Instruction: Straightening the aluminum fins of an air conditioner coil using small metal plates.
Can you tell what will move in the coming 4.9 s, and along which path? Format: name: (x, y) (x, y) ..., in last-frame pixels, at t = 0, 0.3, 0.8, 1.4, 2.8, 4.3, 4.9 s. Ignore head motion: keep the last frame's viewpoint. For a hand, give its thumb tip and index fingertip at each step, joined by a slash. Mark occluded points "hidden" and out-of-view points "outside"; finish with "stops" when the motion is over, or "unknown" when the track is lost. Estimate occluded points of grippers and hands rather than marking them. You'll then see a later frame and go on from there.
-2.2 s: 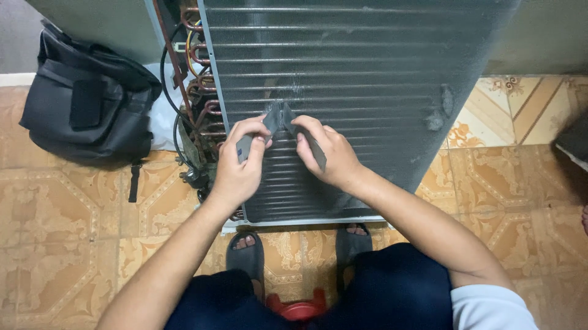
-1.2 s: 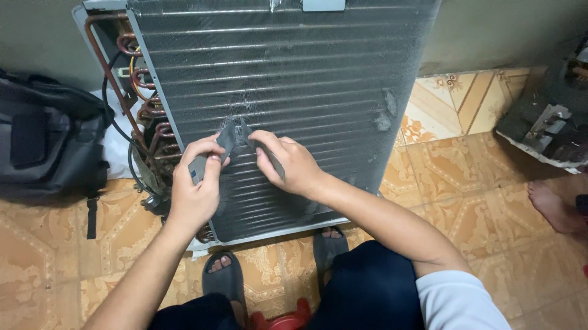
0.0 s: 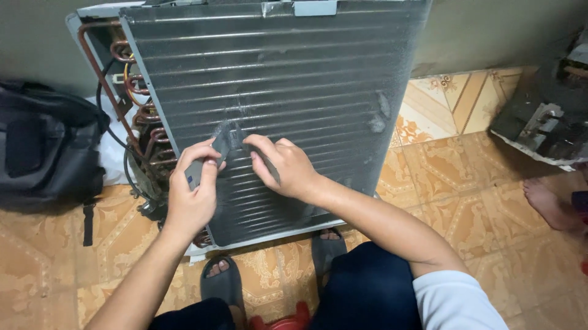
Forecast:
plain gray metal plate: (259, 156) (260, 156) (260, 154) (260, 155) hidden (456, 210) (436, 149)
right hand: (254, 154)/(247, 139) (255, 156)/(247, 140) (255, 153)/(249, 138) (256, 155)/(247, 139) (433, 256)/(426, 262) (459, 205)/(471, 199) (442, 142)/(458, 120)

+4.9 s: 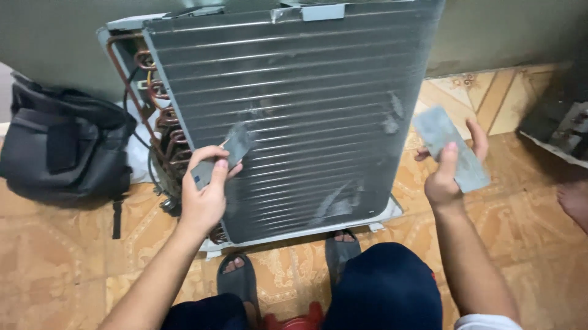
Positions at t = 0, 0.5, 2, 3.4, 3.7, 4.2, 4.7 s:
plain gray metal plate: (450, 149) (298, 119) (292, 143) (272, 154) stops
left hand: (219, 160)/(226, 154) (220, 160)/(228, 155) (218, 158)/(226, 153) (226, 161)/(234, 158) (229, 162)/(236, 158) (231, 163)/(240, 159) (232, 163)/(240, 161)
right hand: (456, 143)/(474, 119) (290, 113)/(285, 79) (285, 139)/(276, 118) (265, 150)/(254, 133) (264, 151)/(253, 133) (263, 153)/(250, 133) (260, 152)/(248, 132)

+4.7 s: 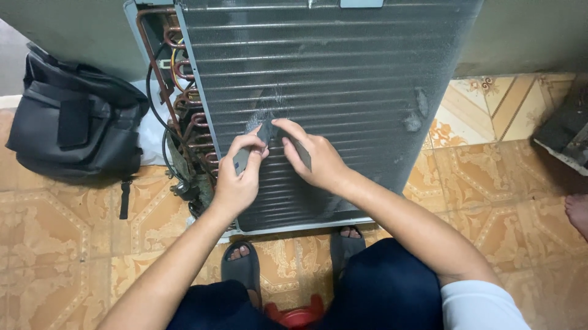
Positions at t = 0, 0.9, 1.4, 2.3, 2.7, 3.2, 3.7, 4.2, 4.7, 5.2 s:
gray metal plate with white band and blue mark: (253, 145) (252, 145) (242, 141) (251, 145) (252, 145) (254, 146) (256, 147) (189, 137) (41, 114) outside
left hand: (257, 150)/(266, 147) (255, 148)/(264, 147) (246, 145)/(254, 142) (253, 150)/(264, 146) (255, 149)/(266, 146) (258, 151)/(269, 148) (262, 151)/(272, 149) (167, 123)/(189, 118) outside outside

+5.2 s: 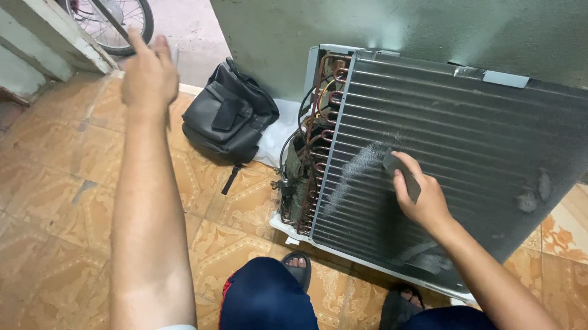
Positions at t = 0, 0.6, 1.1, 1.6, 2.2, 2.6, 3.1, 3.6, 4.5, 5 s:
gray metal plate with white band and blue mark: (174, 57) hidden hidden hidden (389, 172) (357, 140) (361, 155) hidden hidden (363, 168)
plain gray metal plate: (401, 174) (437, 176) (464, 185) (464, 193) (450, 162) (417, 167) (406, 173) (402, 174) (408, 173) (415, 172)
left hand: (159, 36)/(126, 27) (405, 179)/(400, 192) (415, 190)/(422, 185) (409, 193)/(407, 190) (367, 132)/(381, 142) (348, 142)/(358, 129) (352, 156)/(371, 144) (219, 72)/(232, 67) (367, 216)/(358, 223) (363, 164)/(371, 164)
right hand: (398, 177)/(396, 154) (437, 174)/(432, 153) (461, 179)/(466, 158) (460, 185)/(467, 165) (442, 159)/(444, 145) (415, 161)/(410, 147) (405, 169)/(400, 151) (399, 174)/(400, 152) (405, 171)/(399, 153) (407, 170)/(414, 151)

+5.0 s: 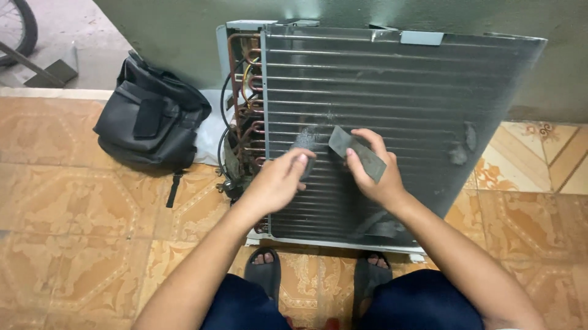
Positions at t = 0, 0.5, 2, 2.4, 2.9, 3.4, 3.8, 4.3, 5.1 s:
gray metal plate with white band and blue mark: (304, 161) (292, 150) (295, 151) (297, 147) (298, 149) (298, 149) (298, 149) (226, 161) (290, 198)
plain gray metal plate: (357, 153) (354, 153) (345, 156) stops
left hand: (302, 158)/(313, 155) (290, 155)/(301, 144) (293, 164)/(305, 141) (296, 156)/(309, 136) (297, 157)/(310, 137) (296, 157)/(309, 138) (297, 157)/(310, 136) (232, 162)/(251, 156) (329, 299)/(309, 304)
right hand: (350, 153)/(353, 131) (341, 153)/(347, 142) (336, 159)/(342, 145) (342, 155)/(342, 139) (343, 155)/(340, 140) (340, 156)/(337, 140) stops

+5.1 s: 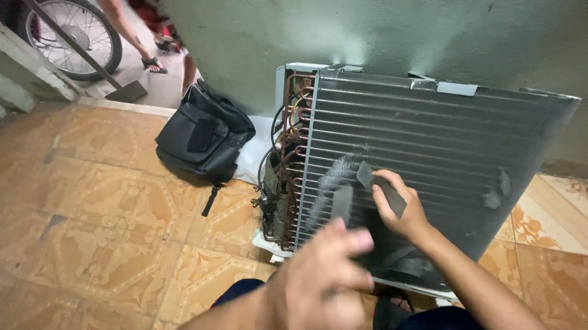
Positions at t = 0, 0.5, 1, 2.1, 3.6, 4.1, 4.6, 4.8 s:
gray metal plate with white band and blue mark: (341, 211) (334, 179) (333, 180) (332, 171) (335, 168) (335, 169) (335, 173) (337, 174)
left hand: (369, 302)/(351, 304) (341, 178)/(358, 162) (337, 180)/(349, 168) (331, 172)/(346, 160) (333, 173)/(348, 163) (331, 175)/(346, 165) (331, 178)/(345, 169) (333, 181)/(348, 172)
right hand: (377, 192)/(376, 174) (378, 186)/(378, 168) (381, 182)/(381, 165) (372, 179)/(372, 163) (378, 178)/(375, 162) (380, 180)/(379, 164) (375, 186)/(373, 170) (373, 186)/(371, 171)

